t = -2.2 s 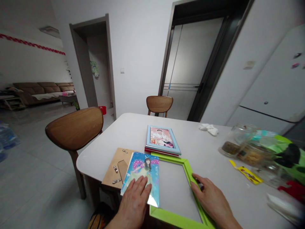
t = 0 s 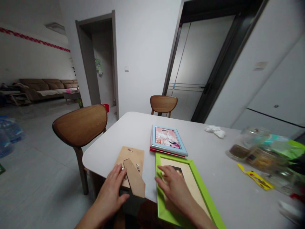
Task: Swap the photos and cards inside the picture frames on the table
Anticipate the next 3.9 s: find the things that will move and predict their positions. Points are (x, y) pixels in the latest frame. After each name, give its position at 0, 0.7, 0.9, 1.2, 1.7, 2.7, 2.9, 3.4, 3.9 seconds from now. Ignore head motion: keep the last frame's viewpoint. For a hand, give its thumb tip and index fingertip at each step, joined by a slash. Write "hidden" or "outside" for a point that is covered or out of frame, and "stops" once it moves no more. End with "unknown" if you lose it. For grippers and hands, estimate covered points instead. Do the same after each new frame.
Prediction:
green picture frame: (183, 188) (183, 188) (181, 188) (177, 185) (172, 184) (176, 187) (176, 186) (176, 185) (172, 185)
girl photo with cream card: (183, 184) (188, 172) hidden hidden hidden hidden hidden hidden hidden
brown backing board with stand: (130, 169) (172, 187) (184, 186) (178, 182) (173, 181) (175, 183) (175, 183) (174, 182) (170, 180)
left hand: (124, 193)/(128, 171) (170, 217)/(166, 190) (182, 219)/(178, 194) (172, 209)/(170, 190) (169, 228)/(163, 194) (166, 228)/(161, 203) (166, 226)/(161, 202) (164, 224)/(162, 198) (163, 224)/(159, 203)
right hand: (159, 177)/(157, 167) (193, 213)/(182, 196) (205, 215)/(194, 200) (191, 209)/(182, 193) (179, 214)/(169, 198) (182, 185)/(178, 184) (186, 184)/(182, 185) (190, 180)/(186, 181) (165, 184)/(161, 186)

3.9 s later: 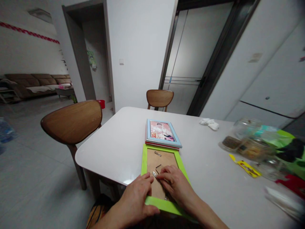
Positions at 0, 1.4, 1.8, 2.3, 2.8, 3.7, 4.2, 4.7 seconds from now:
green picture frame: (165, 179) (162, 180) (162, 181) (174, 177) (213, 174) (209, 170) (214, 174) (214, 174)
brown backing board with stand: (163, 174) (161, 177) (161, 177) (174, 176) hidden hidden hidden hidden
light blue picture frame: (162, 132) (162, 132) (162, 132) (162, 132) (162, 132) (162, 132) (164, 130) (161, 140)
left hand: (156, 216)/(153, 196) (151, 220)/(152, 200) (151, 222)/(152, 196) (173, 219)/(180, 200) (203, 186)/(183, 155) (184, 171)/(181, 154) (157, 151)/(156, 137) (161, 140)/(157, 129)
right hand: (159, 178)/(155, 180) (157, 151)/(158, 154) (159, 148)/(161, 153) (198, 174)/(191, 171) (231, 171)/(231, 163) (216, 159)/(213, 153) unknown

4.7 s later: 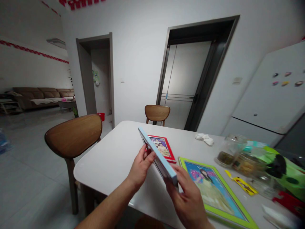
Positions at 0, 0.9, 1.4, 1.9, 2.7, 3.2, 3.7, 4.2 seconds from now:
light blue picture frame: (157, 155) (154, 192) (155, 193) (155, 194) (155, 194) (155, 194) (154, 193) (153, 203)
brown backing board with stand: hidden (151, 185) (151, 188) (149, 188) (149, 186) (149, 185) (149, 186) (146, 180)
left hand: (156, 154)/(153, 144) (135, 188)/(134, 169) (135, 187)/(135, 169) (136, 188)/(136, 170) (135, 189)/(136, 170) (136, 189)/(136, 170) (136, 188)/(135, 171) (139, 177)/(140, 180)
right hand: (167, 180)/(164, 167) (148, 208)/(141, 196) (167, 183)/(163, 182) (153, 169)/(151, 168) (143, 181)/(141, 182) (156, 211)/(148, 211) (155, 198)/(152, 188) (156, 189)/(153, 180)

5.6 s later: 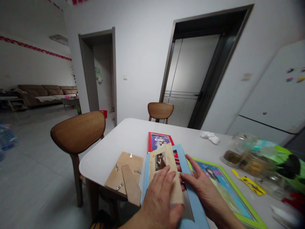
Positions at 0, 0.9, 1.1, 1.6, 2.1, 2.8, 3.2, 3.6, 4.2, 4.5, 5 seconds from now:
light blue picture frame: (175, 190) (169, 193) (169, 193) (168, 193) (167, 192) (167, 192) (167, 191) (166, 192) (167, 191) (166, 191) (164, 191)
pink portrait photo with cream card: (165, 173) (144, 182) (145, 182) (145, 182) (149, 166) (170, 189) (168, 189) (168, 188) (164, 188) (164, 188) (162, 189)
left hand: (180, 209)/(176, 174) (129, 190)/(130, 181) (131, 201)/(137, 182) (134, 203)/(143, 187) (137, 174)/(143, 172) (155, 217)/(156, 188) (157, 222)/(155, 190) (157, 223)/(155, 191) (161, 223)/(160, 197) stops
right hand: (180, 172)/(186, 155) (181, 183)/(179, 178) (180, 184)/(177, 177) (175, 185)/(173, 177) (165, 175)/(161, 170) (175, 176)/(174, 166) (174, 175)/(172, 166) (172, 175)/(171, 167) (166, 185)/(164, 174) (165, 179)/(167, 172) (172, 189)/(172, 179)

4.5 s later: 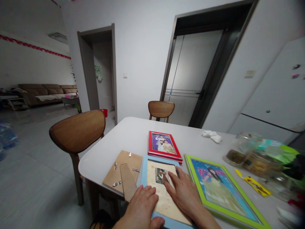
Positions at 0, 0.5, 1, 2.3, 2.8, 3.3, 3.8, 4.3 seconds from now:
light blue picture frame: (167, 193) (164, 192) (164, 192) (164, 192) (162, 189) stops
brown backing board with stand: (124, 172) (124, 172) (124, 172) (164, 188) (161, 186) stops
left hand: (162, 226)/(161, 199) (162, 228)/(161, 200) outside/(160, 213) (161, 222)/(158, 193) (161, 221)/(157, 196) outside/(153, 209) outside/(153, 207) outside/(151, 212)
right hand: (166, 180)/(168, 172) (173, 190)/(173, 179) (171, 195)/(168, 185) unknown

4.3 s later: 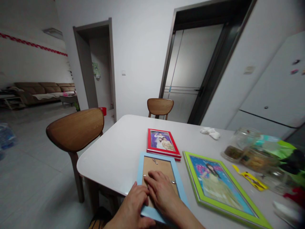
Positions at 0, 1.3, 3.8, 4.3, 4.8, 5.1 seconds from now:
light blue picture frame: (161, 187) (161, 185) (161, 186) (160, 178) (160, 170) (162, 179)
pink portrait photo with cream card: hidden hidden hidden hidden (160, 169) (161, 177)
left hand: (154, 228)/(150, 209) (160, 224)/(149, 213) (145, 209)/(148, 185) unknown
right hand: (150, 184)/(144, 178) (157, 159)/(157, 159) (201, 205)/(195, 190) (179, 187)/(173, 173) (176, 175)/(180, 169) (178, 174)/(182, 167)

